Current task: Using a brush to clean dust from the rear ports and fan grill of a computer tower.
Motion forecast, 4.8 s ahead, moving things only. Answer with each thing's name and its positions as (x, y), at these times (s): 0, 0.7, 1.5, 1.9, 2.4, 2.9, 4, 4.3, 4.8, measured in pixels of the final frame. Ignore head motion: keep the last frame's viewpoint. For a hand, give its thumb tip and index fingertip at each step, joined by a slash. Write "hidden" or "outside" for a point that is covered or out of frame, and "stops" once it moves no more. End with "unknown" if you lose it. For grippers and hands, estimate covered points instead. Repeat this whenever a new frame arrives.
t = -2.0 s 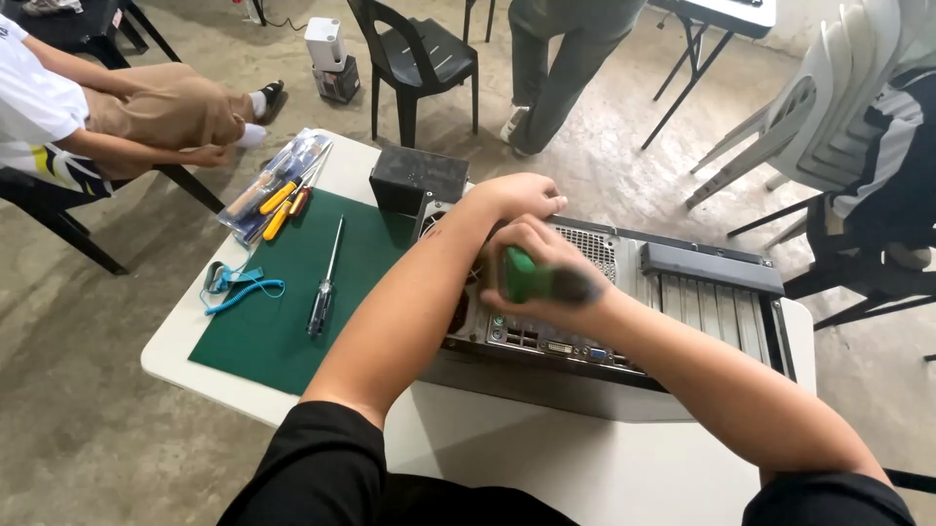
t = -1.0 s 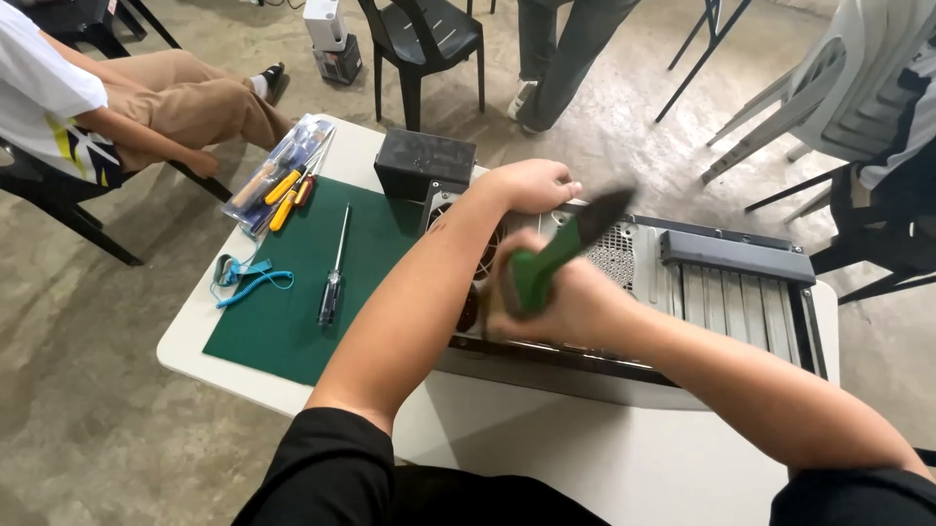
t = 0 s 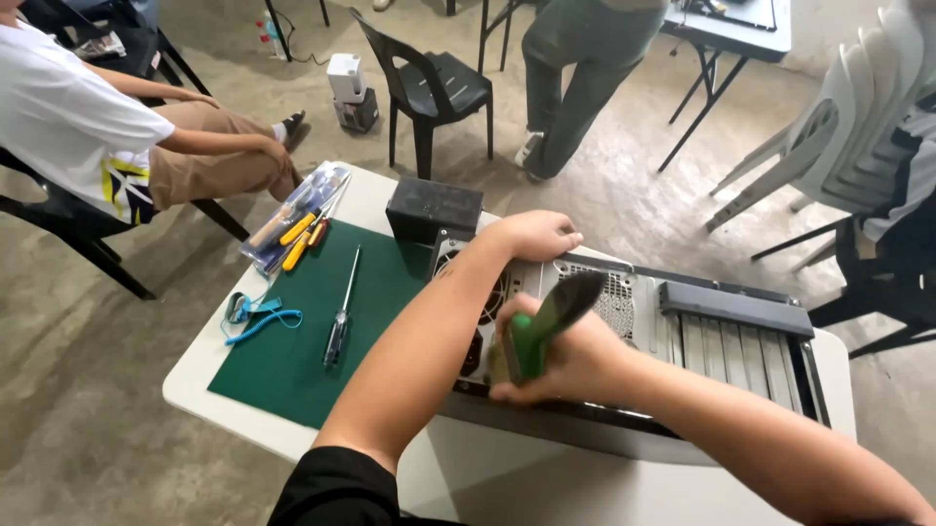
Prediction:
green-handled paintbrush: (538, 330) (528, 287) (492, 415) (526, 345) (544, 344) (546, 328) (548, 270) (529, 287) (543, 312)
left hand: (584, 239)/(577, 237) (583, 238)/(575, 236) (584, 237)/(574, 238) (584, 239)/(573, 237) (585, 237)/(575, 239) (584, 234)/(574, 241) (585, 244)/(588, 238) (583, 205)/(585, 204) (542, 166)/(543, 165)
right hand: (498, 400)/(499, 327) (495, 332)/(524, 281) (494, 433)/(484, 364) (500, 341)/(510, 292) (505, 383)/(496, 327) (497, 398)/(492, 338) (506, 320)/(517, 267) (500, 328)/(505, 284) (518, 360)/(517, 306)

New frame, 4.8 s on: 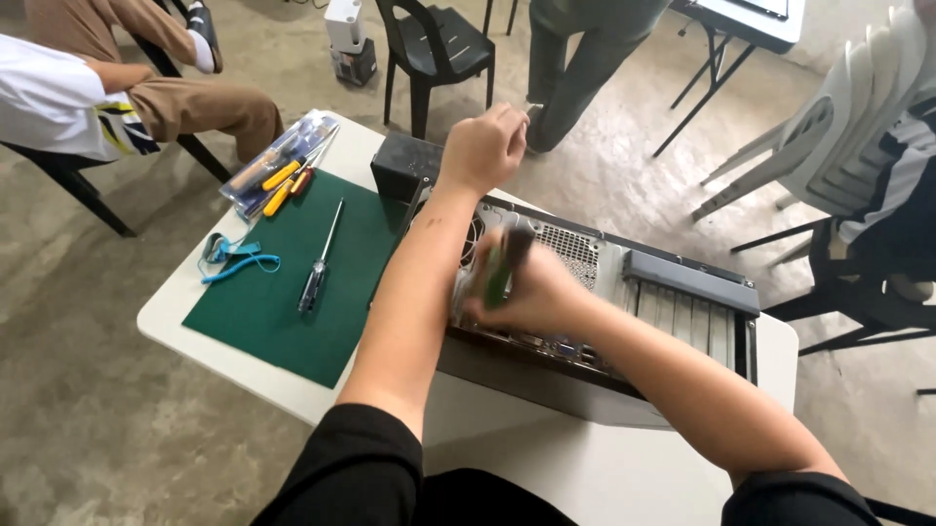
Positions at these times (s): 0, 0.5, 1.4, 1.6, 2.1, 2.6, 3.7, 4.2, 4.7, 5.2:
green-handled paintbrush: (502, 270) (482, 304) (496, 248) (466, 285) (476, 262) (590, 205) (512, 232) (511, 245) (491, 263) (500, 268)
left hand: (520, 128)/(522, 127) (456, 81)/(471, 79) (471, 87)/(481, 92) (470, 89)/(481, 93) (471, 89)/(483, 96) (475, 95)/(484, 102) (488, 134)/(488, 138) (468, 108)/(480, 118) (480, 104)/(490, 112) (483, 109)/(492, 114)
right hand: (473, 314)/(477, 262) (457, 346)/(460, 296) (472, 275)/(477, 233) (450, 315)/(452, 275) (475, 281)/(482, 231) (498, 246)/(522, 201) (492, 295)/(490, 281) (499, 306)/(505, 294) (507, 312)/(520, 309) (480, 310)/(467, 278)

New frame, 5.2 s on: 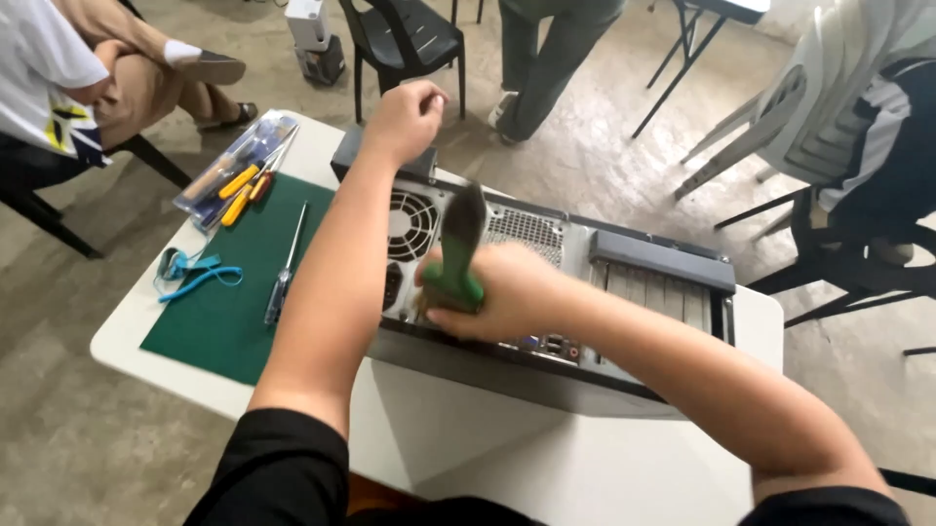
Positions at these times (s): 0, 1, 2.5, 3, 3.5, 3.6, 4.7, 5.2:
green-handled paintbrush: (458, 267) (473, 322) (494, 335) (530, 263) (507, 294) (535, 266) (526, 276) (501, 325)
left hand: (437, 99)/(448, 103) (437, 100)/(444, 100) (438, 129)/(451, 136) (449, 131)/(458, 135) stops
right hand: (438, 315)/(424, 280) (443, 327)/(424, 294) (512, 374)/(527, 363) (475, 319)/(476, 334) (502, 335)/(494, 321) (474, 318)/(474, 292) (523, 338)/(515, 333) (486, 343)/(467, 338)

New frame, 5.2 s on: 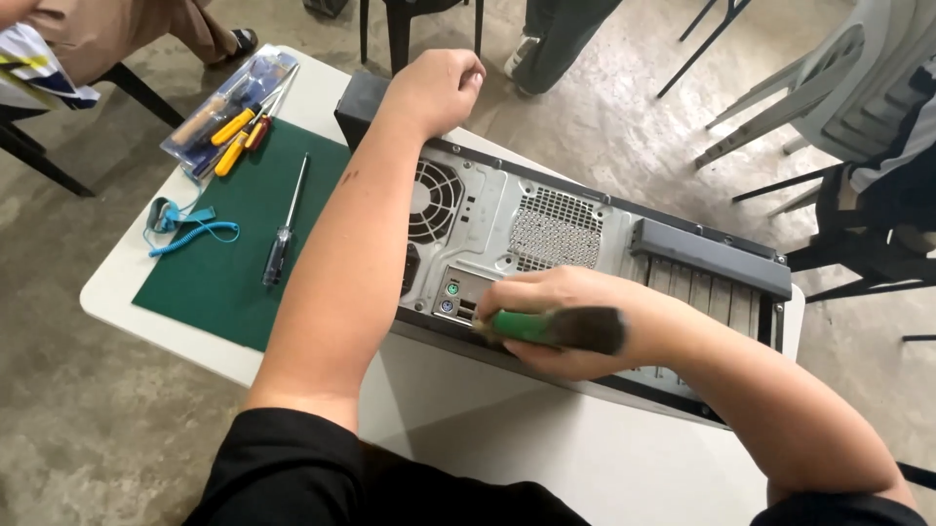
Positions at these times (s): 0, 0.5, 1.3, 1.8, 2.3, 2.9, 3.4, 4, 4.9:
green-handled paintbrush: (538, 327) (613, 341) (568, 325) (576, 302) (536, 299) (530, 321) (528, 295) (518, 295) (520, 258)
left hand: (473, 75)/(480, 80) (472, 72)/(481, 80) (473, 73)/(480, 81) (472, 77)/(482, 83) (476, 79)/(484, 74) (481, 68)/(487, 75) (475, 72)/(484, 78) (434, 220)/(455, 140) (417, 256)/(447, 215)
right hand: (519, 347)/(497, 341) (513, 370)/(487, 349) (546, 371)/(554, 352) (512, 359)/(507, 345) (500, 353)/(482, 326) (482, 339)/(473, 318) (488, 329)/(480, 317) (526, 336)/(543, 332) (471, 303)/(476, 284)

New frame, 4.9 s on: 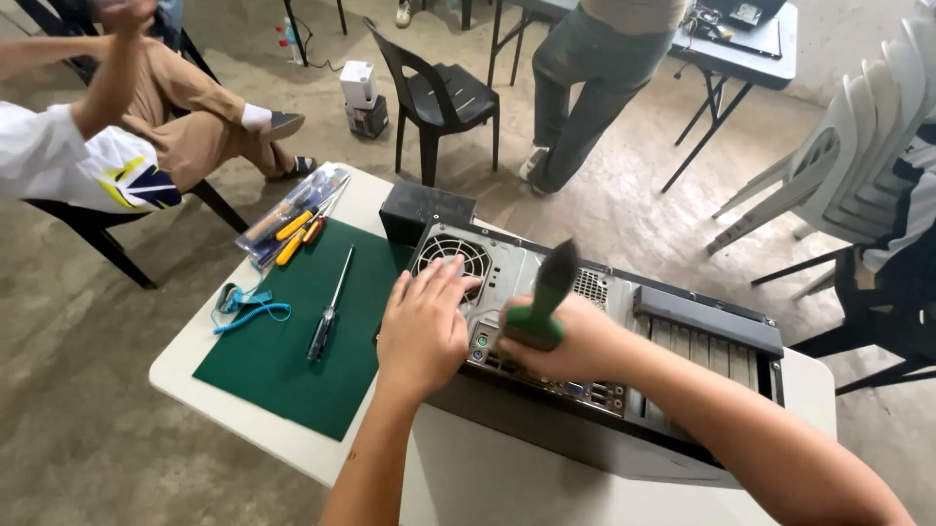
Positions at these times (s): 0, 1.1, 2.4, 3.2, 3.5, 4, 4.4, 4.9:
green-handled paintbrush: (540, 311) (562, 340) (569, 359) (579, 355) (597, 360) (647, 357) (657, 369) (626, 340)
left hand: (454, 315)/(478, 282) (455, 311)/(475, 279) (601, 266)/(585, 265) (602, 266)/(588, 263) (601, 267)/(587, 262) (603, 263)/(584, 259) (606, 263)/(576, 262) (604, 265)/(575, 260)
right hand: (501, 349)/(504, 336) (569, 390)/(575, 368) (556, 368)/(573, 364) (542, 368)/(543, 345) (543, 372)/(541, 350) (572, 384)/(576, 355) (627, 404)/(631, 394) (563, 363)/(554, 349)

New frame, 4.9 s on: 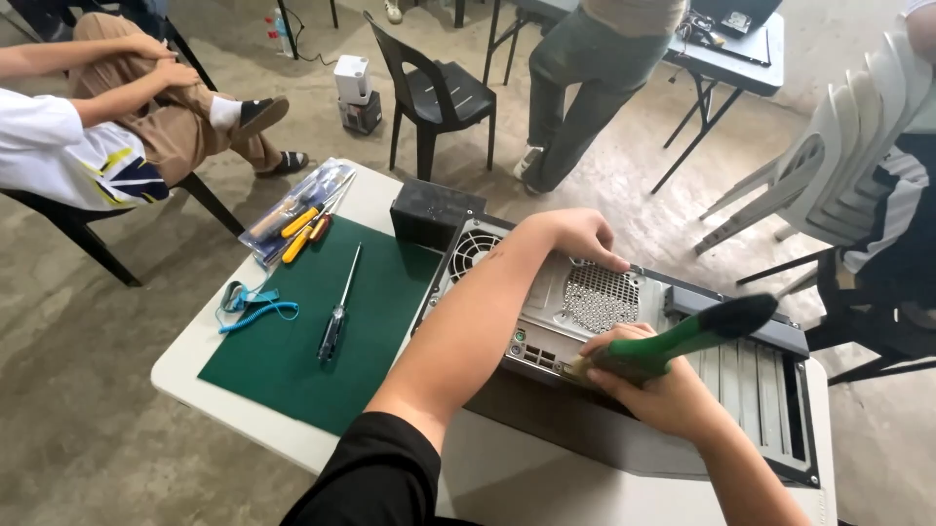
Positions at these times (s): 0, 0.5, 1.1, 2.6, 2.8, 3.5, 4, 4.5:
green-handled paintbrush: (658, 348) (636, 372) (635, 341) (717, 360) (671, 351) (689, 343) (666, 353) (639, 322)
left hand: (630, 271)/(597, 265) (628, 272)/(601, 266) (623, 267)/(597, 266) (628, 265)/(604, 254) stops
right hand: (593, 370)/(584, 356) (580, 382)/(578, 362) (613, 379)/(593, 367) (670, 389)/(687, 393) (617, 360)/(616, 356) (620, 362)/(616, 362) (609, 368)/(605, 348) (606, 372)/(579, 340)

